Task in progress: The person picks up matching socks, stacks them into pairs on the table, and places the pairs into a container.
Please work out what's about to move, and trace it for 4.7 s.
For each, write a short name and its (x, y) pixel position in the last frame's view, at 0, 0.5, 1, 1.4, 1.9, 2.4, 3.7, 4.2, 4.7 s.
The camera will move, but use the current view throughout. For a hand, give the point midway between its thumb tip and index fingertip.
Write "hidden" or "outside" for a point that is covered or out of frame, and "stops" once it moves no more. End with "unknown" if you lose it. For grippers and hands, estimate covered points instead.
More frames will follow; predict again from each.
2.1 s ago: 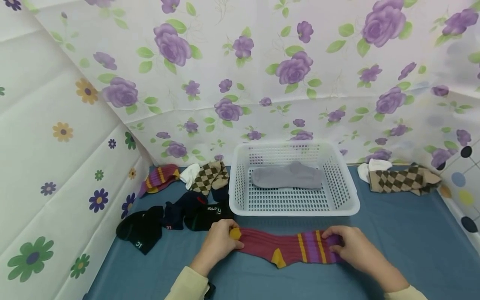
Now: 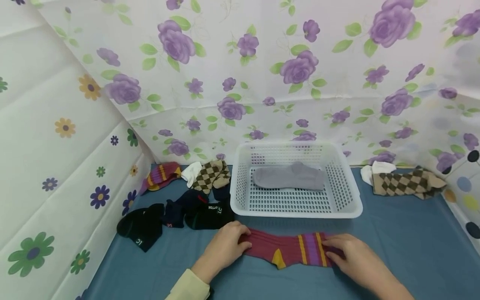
maroon sock with purple and yellow stripes: (162, 176) (162, 176) (162, 176) (162, 176) (176, 169) (174, 174) (234, 163) (287, 208) (296, 209)
left hand: (248, 237) (192, 183) (170, 170) (175, 169) (175, 176) (168, 181) (219, 159) (269, 199) (277, 205)
right hand: (320, 247) (325, 241) (335, 235) (337, 233) (336, 235) (332, 235) (317, 227) (303, 223) (307, 216)

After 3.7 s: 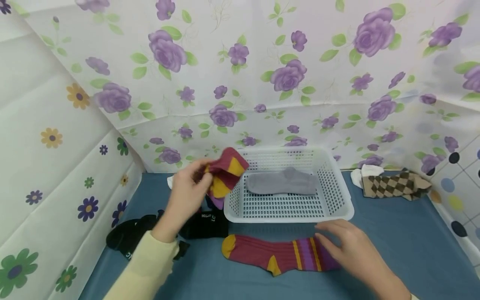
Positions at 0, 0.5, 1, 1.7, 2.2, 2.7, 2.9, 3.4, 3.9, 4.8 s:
maroon sock with purple and yellow stripes: (226, 172) (280, 214) (289, 214) (282, 228) (282, 222) (291, 231) (294, 234) (284, 226) (278, 223) (276, 253)
left hand: (212, 166) (263, 205) (271, 210) (270, 206) (270, 203) (288, 230) (284, 236) (267, 230) (239, 239) (222, 248)
right hand: (311, 231) (296, 227) (300, 220) (291, 223) (265, 253) (297, 214) (309, 204) (325, 198) (327, 205) (312, 240)

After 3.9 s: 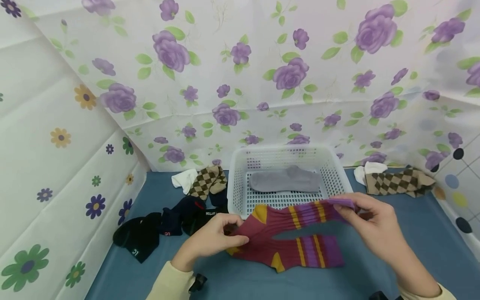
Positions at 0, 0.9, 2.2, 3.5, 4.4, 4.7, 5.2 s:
maroon sock with purple and yellow stripes: (281, 219) (279, 250) (285, 238) (287, 248) stops
left hand: (242, 235) (226, 245) (231, 227) (234, 230) (239, 229) (244, 238) (240, 238)
right hand: (330, 202) (315, 237) (326, 232) (329, 242) (326, 237) (320, 248) (318, 251)

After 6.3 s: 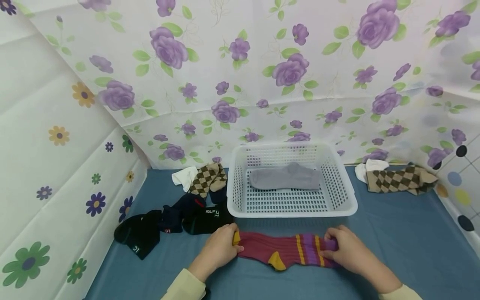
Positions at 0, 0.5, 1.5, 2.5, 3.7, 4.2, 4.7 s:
maroon sock with purple and yellow stripes: (287, 250) (288, 252) (292, 202) (288, 176) stops
left hand: (239, 239) (240, 239) (234, 189) (244, 159) (255, 162) (255, 174) (255, 172)
right hand: (318, 246) (321, 242) (338, 190) (315, 162) (308, 164) (309, 177) (306, 177)

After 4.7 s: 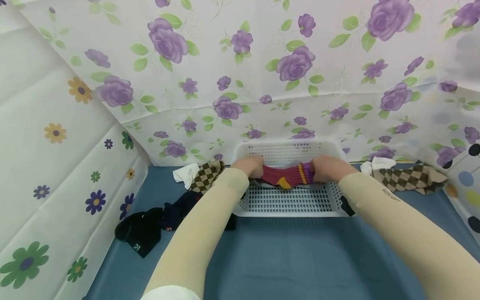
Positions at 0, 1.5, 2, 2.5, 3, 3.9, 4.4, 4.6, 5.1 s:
beige and brown argyle sock: (409, 178) (409, 178) (409, 178) (409, 178) (407, 179) (401, 201) (377, 195) (355, 193) (286, 231)
left hand: (257, 170) (258, 233) (254, 240) (251, 238) (245, 237) (246, 235) (254, 235) (260, 227) (284, 217)
right hand: (310, 175) (309, 231) (322, 238) (380, 187) (390, 182) (400, 216) (380, 208) (359, 204) (287, 234)

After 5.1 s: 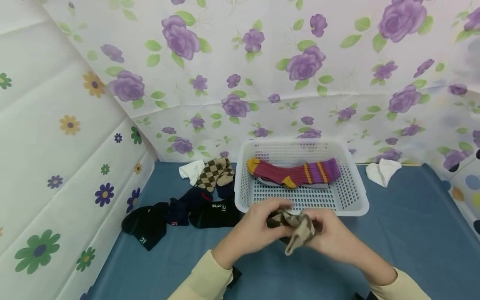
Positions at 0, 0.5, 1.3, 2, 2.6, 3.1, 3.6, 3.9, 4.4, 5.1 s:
beige and brown argyle sock: (295, 227) (295, 216) (293, 228) (318, 215) (306, 220) (297, 232) (294, 243) stops
left hand: (291, 214) (284, 226) (296, 230) (268, 232) (249, 225) (241, 221) (239, 226) (239, 227) (241, 224) (253, 237)
right hand: (294, 231) (297, 199) (297, 204) (346, 187) (353, 199) (353, 220) (344, 235) (339, 238) (342, 239) (324, 245)

